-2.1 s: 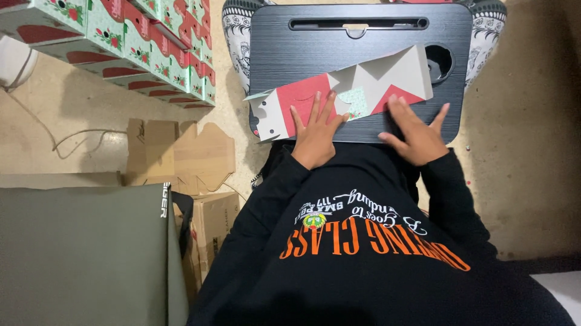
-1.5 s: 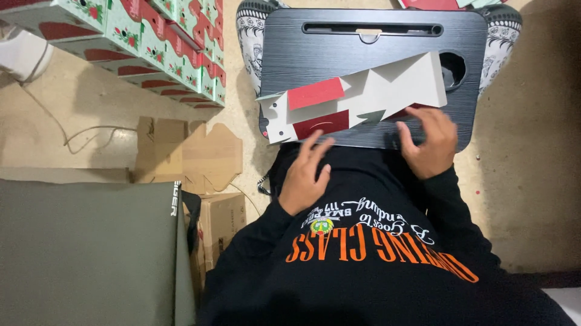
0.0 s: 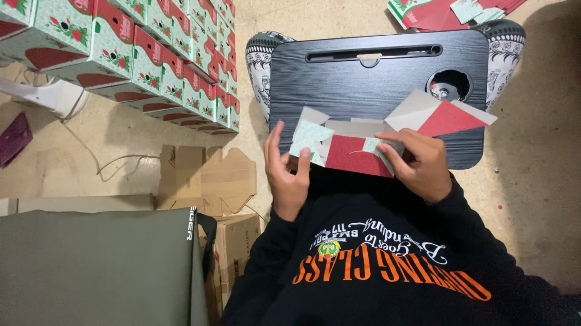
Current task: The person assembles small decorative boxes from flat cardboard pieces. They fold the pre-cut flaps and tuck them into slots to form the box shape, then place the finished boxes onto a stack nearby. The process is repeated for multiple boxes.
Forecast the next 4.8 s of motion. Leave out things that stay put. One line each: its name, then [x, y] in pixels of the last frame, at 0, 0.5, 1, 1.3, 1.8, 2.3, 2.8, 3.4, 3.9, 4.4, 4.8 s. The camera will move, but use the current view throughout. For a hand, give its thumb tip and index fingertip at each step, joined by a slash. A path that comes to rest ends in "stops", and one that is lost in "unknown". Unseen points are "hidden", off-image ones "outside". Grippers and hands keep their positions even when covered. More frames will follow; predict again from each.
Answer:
red and mint floral cardboard box: [368, 140] [373, 145] [376, 138] [356, 99] [346, 113] [350, 112] [353, 113] [338, 156] [337, 167] stops
left hand: [304, 149]/[285, 127] [331, 158]/[319, 146] [348, 168]/[349, 148] [367, 183]/[371, 149] [351, 164]/[359, 150] [355, 148]/[358, 131] [359, 147]/[361, 142] [337, 170]/[339, 169] [345, 179]/[346, 183] [347, 179]/[350, 180] [347, 188]/[351, 171]
right hand: [377, 144]/[374, 136] [377, 149]/[373, 145] [365, 157]/[364, 154] [382, 124]/[375, 120] [354, 156]/[355, 143] [393, 132]/[384, 129] [369, 168]/[373, 142] [371, 153]/[375, 142] [352, 176]/[366, 156] [354, 174]/[358, 154] [352, 181]/[357, 170]

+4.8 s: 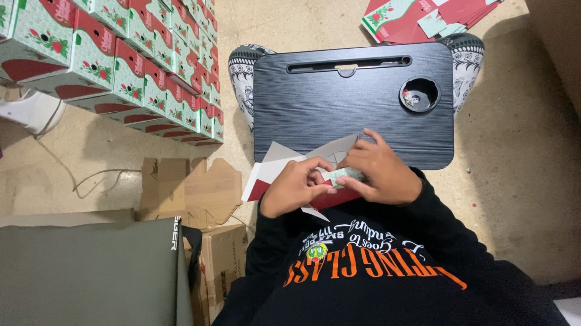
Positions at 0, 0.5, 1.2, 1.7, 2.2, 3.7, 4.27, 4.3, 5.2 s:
red and mint floral cardboard box: [325, 170] [328, 172] [335, 167] [337, 167] [335, 166] [338, 115] [349, 110] [349, 110] [340, 110]
left hand: [332, 191]/[335, 173] [319, 168]/[320, 157] [341, 172]/[333, 150] [342, 175]/[341, 151] [332, 172]/[331, 158] [312, 144]/[306, 127] [309, 94]/[297, 76] [310, 95]/[297, 73] [319, 102]/[307, 66]
right hand: [336, 183]/[340, 173] [341, 175]/[349, 179] [347, 165]/[357, 175] [347, 164]/[355, 174] [346, 167]/[354, 176] [342, 152]/[340, 138] [392, 87]/[383, 77] [392, 87]/[382, 76] [368, 105]/[367, 82]

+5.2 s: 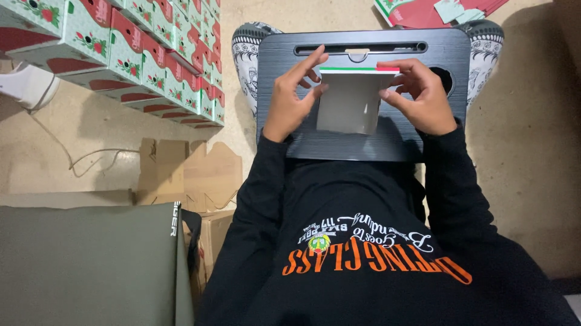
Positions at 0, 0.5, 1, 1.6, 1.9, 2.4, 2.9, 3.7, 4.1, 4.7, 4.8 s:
red and mint floral cardboard box: [350, 95] [346, 95] [344, 94] [343, 94] [343, 94] [343, 92] [342, 91] [339, 89] stops
left hand: [328, 86]/[319, 46] [314, 89]/[320, 65] [310, 86]/[320, 66] [310, 89]/[320, 68] [310, 90]/[320, 69] [310, 90]/[319, 71] [309, 92]/[318, 72] [308, 86]/[309, 68] stops
right hand: [381, 91]/[381, 66] [376, 101]/[380, 80] [374, 103]/[379, 81] [373, 103]/[378, 81] [373, 105]/[378, 82] [372, 107]/[377, 83] [371, 108]/[376, 85] stops

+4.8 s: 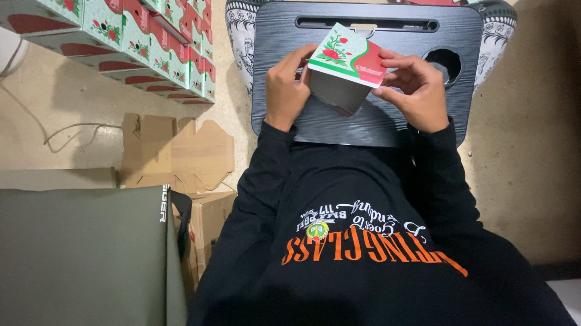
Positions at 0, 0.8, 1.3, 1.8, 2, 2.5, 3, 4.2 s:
red and mint floral cardboard box: [345, 66] [349, 67] [353, 70] [359, 70] [360, 69] [362, 71] [358, 73] outside
left hand: [315, 65]/[315, 46] [316, 67]/[317, 49] [327, 89]/[331, 58] [344, 98]/[342, 72] [338, 89]/[342, 79] [335, 86]/[343, 78] [338, 100]/[340, 79] [331, 27]/outside
right hand: [376, 91]/[383, 66] [377, 91]/[384, 70] [372, 103]/[376, 73] [360, 109]/[367, 75] [362, 98]/[366, 78] [351, 101]/[346, 86] [372, 107]/[361, 80] outside

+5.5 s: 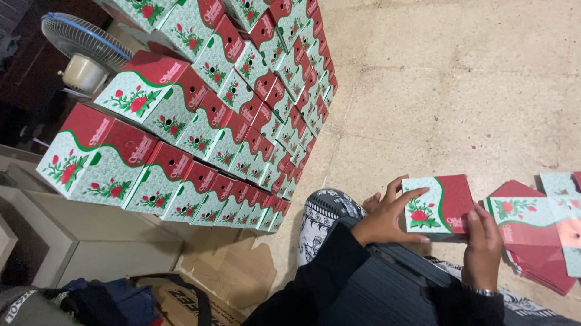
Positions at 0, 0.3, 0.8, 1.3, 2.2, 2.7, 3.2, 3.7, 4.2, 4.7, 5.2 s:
red and mint floral cardboard box: [438, 206] [437, 208] [426, 201] [431, 203] [433, 203] [434, 200] [352, 191] [77, 208] [21, 139] [46, 132] [42, 132]
left hand: [424, 244]/[427, 192] [423, 244]/[426, 194] [420, 235]/[416, 190] [425, 238]/[421, 191] [427, 240]/[423, 193] [424, 235]/[417, 190] [350, 247]/[323, 193] [47, 286]/outside [9, 179]/outside [23, 164]/outside [15, 167]/outside
right hand: [471, 212]/[472, 203] [470, 213]/[470, 206] [453, 198]/[445, 196] [457, 200]/[451, 198] [459, 201]/[451, 198] [489, 195]/[454, 203] [440, 208]/[443, 204] [437, 214]/[441, 210] stops

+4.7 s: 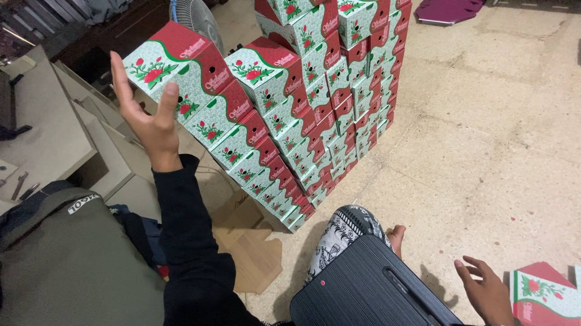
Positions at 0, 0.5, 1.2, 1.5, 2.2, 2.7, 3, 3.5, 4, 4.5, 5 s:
red and mint floral cardboard box: [178, 69] [178, 67] [253, 34] [253, 37] [254, 40] [247, 27] hidden hidden hidden hidden hidden
flat red and mint box blank: [549, 297] [549, 297] [549, 297] [549, 297] [549, 297] [549, 297] [549, 297] outside outside outside outside
left hand: [171, 82]/[112, 55] [170, 81]/[125, 54] [264, 56]/[222, 8] [262, 61]/[224, 20] [267, 69]/[236, 17] [456, 275]/[475, 241] [456, 295]/[456, 278] [464, 301]/[467, 285] [459, 301]/[464, 287] [458, 302]/[463, 288] [459, 298]/[461, 282]
right hand: [457, 261]/[462, 261] [456, 261]/[461, 261] [451, 263]/[457, 261] [449, 263]/[456, 260] [448, 263]/[454, 260] [451, 258]/[459, 254] [503, 283]/[513, 281] [503, 293]/[546, 296] [502, 294]/[531, 290] [534, 302]/[533, 301] outside

